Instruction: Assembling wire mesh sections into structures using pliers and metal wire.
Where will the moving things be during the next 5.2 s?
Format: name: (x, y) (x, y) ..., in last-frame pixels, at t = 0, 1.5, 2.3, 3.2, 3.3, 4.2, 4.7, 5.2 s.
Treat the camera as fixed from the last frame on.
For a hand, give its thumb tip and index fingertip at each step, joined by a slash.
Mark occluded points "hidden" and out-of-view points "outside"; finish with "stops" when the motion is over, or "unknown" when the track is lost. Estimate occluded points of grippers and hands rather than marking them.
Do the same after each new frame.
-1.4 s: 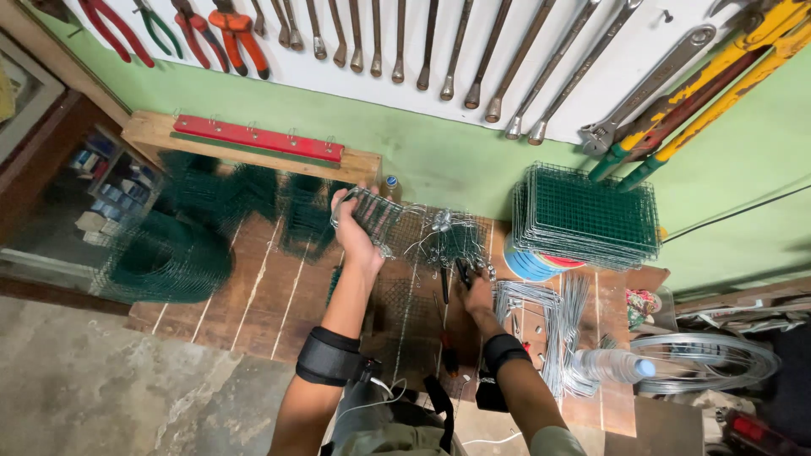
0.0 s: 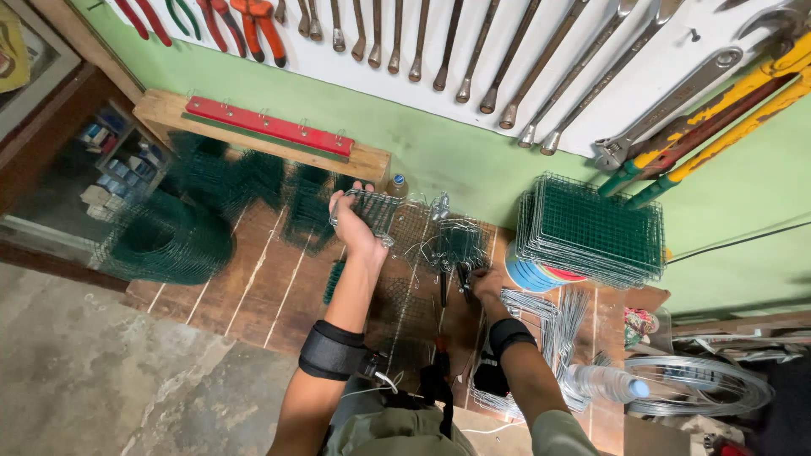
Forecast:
stack of small wire mesh panels: (378, 215) (355, 226) (348, 234) (383, 227) (386, 220) (388, 211) (383, 218) (381, 229)
left hand: (351, 197)/(341, 188) (332, 199)/(344, 174) (327, 207)/(332, 192) (370, 200)/(367, 187) (371, 194)/(370, 184) (373, 190)/(372, 175) (366, 194)/(363, 179) (362, 207)/(363, 194)
right hand: (471, 273)/(474, 273) (434, 248)/(437, 238) (388, 283)/(395, 239) (435, 249)/(439, 226) (473, 235)/(463, 214) (469, 286)/(479, 282) (471, 280)/(473, 274) (486, 271)/(491, 259)

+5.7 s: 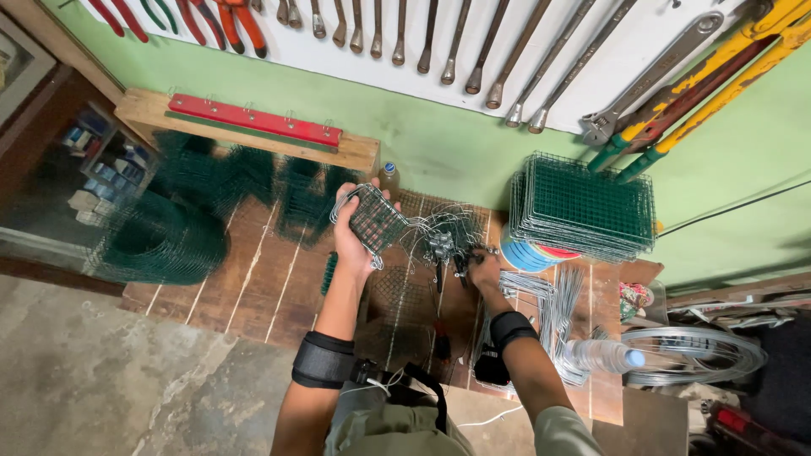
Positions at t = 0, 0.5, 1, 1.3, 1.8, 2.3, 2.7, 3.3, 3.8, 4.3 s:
stack of small wire mesh panels: (374, 220) (373, 225) (382, 229) (394, 231) (397, 237) (371, 231) (367, 222) (362, 207) (364, 213) (362, 230)
small wire mesh panel: hidden (472, 237) (468, 190) (412, 222) (399, 235) hidden hidden hidden hidden hidden
small wire mesh panel: hidden hidden hidden hidden hidden hidden hidden (443, 239) (409, 174) (361, 228)
left hand: (354, 199)/(354, 187) (353, 203)/(352, 192) (361, 204)/(365, 195) (361, 210)/(381, 196) (387, 226)/(387, 195) (355, 219)/(349, 194) (351, 210)/(344, 186) (345, 192)/(339, 168) (332, 184)/(348, 172) (344, 197)/(349, 180)
right hand: (471, 259)/(475, 250) (458, 249)/(463, 244) (479, 210)/(484, 187) (433, 229)/(426, 204) (414, 237)/(423, 229) (470, 219)/(470, 217) (430, 271)/(444, 244) (453, 251)/(453, 244) (450, 200)/(445, 193) (400, 236)/(390, 229)

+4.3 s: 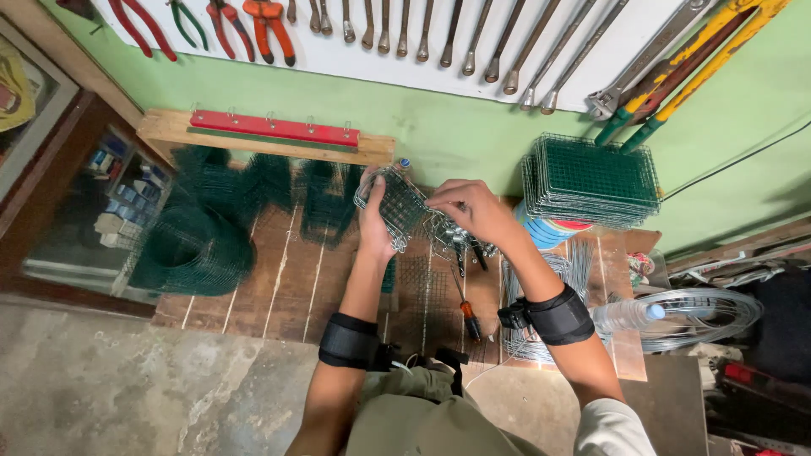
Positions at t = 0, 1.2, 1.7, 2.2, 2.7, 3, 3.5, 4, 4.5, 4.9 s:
stack of small wire mesh panels: (397, 208) (365, 196) (368, 199) (367, 204) (364, 205) (363, 208) (382, 215) (395, 212) (393, 214) (387, 216)
small wire mesh panel: hidden hidden hidden (469, 220) (473, 218) (475, 215) (479, 169) (398, 209) hidden hidden
left hand: (380, 178)/(380, 163) (350, 183)/(343, 159) (351, 186)/(344, 164) (349, 190)/(343, 166) (347, 193)/(340, 167) (346, 195)/(340, 171) (368, 198)/(362, 179) (366, 197)/(386, 184) (376, 203)/(369, 174) (371, 204)/(365, 175)
right hand: (439, 206)/(429, 200) (455, 260)/(458, 232) (453, 267)/(459, 240) (470, 243)/(474, 241) (491, 228)/(496, 227) (493, 225)/(500, 220) (495, 187)/(499, 181) (399, 238)/(404, 238) (422, 239)/(433, 206) (439, 244)/(451, 194)

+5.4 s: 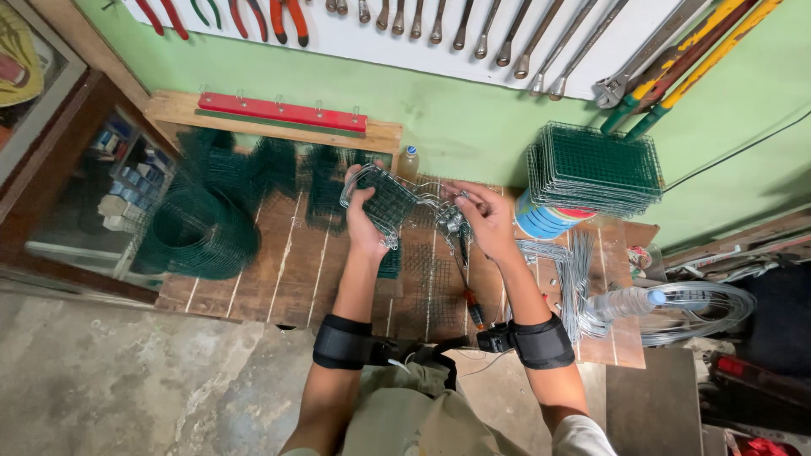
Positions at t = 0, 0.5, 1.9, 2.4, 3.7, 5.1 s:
stack of small wire mesh panels: (385, 204) (377, 200) (415, 196) (401, 176) (395, 186) (389, 201)
left hand: (372, 190)/(360, 164) (361, 189)/(347, 166) (420, 184)/(417, 153) (393, 169)/(380, 133) (385, 173)/(362, 143) (379, 186)/(358, 157)
right hand: (459, 202)/(454, 183) (440, 219)/(437, 195) (441, 203)/(433, 189) (461, 217)/(470, 211) (484, 245)/(489, 244) (479, 223)/(487, 223)

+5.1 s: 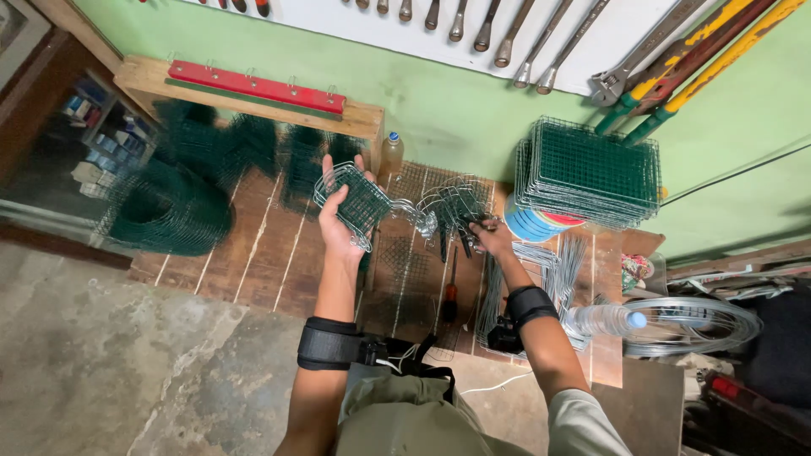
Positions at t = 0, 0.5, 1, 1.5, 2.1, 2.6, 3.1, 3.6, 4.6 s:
small wire mesh panel: hidden hidden hidden hidden (467, 208) (466, 205) (464, 209) (474, 200) (470, 171)
right hand: (472, 224)/(482, 223) (468, 244)/(475, 238) (466, 246)/(475, 234) (473, 240)/(483, 230) (481, 237)/(494, 232) (485, 235)/(489, 234) (482, 240)/(492, 234) (485, 227)/(496, 219) (490, 175)/(492, 160)

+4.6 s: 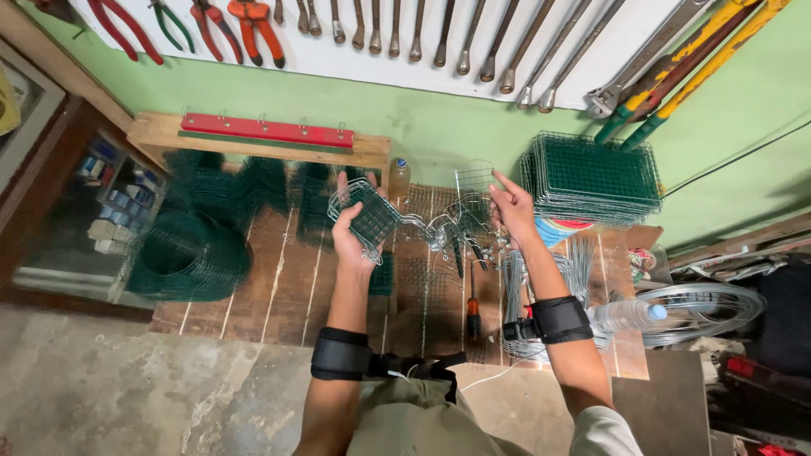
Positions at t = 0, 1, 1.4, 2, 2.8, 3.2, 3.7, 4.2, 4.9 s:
stack of small wire mesh panels: (370, 217) (369, 233) (370, 230) (372, 207) (373, 196) (382, 203) (383, 217) (416, 227) (418, 225)
small wire mesh panel: (475, 185) (372, 228) hidden hidden hidden hidden hidden hidden hidden
small wire mesh panel: hidden hidden hidden hidden (459, 226) (469, 230) (466, 219) (432, 213) hidden
left hand: (358, 207)/(342, 171) (337, 225)/(347, 192) (348, 212)/(353, 188) (355, 189)/(349, 165) (356, 187)/(346, 155) (366, 196)/(356, 163) (367, 209)/(358, 174) (394, 205)/(397, 182) (406, 218)/(397, 181)
right hand: (495, 187)/(494, 174) (381, 219)/(378, 201) (377, 235)/(377, 202) (448, 203)/(449, 191) (471, 260)/(468, 253) (484, 244)/(485, 233) (492, 227)/(486, 213) (473, 216)/(462, 205) (459, 248)/(446, 212)

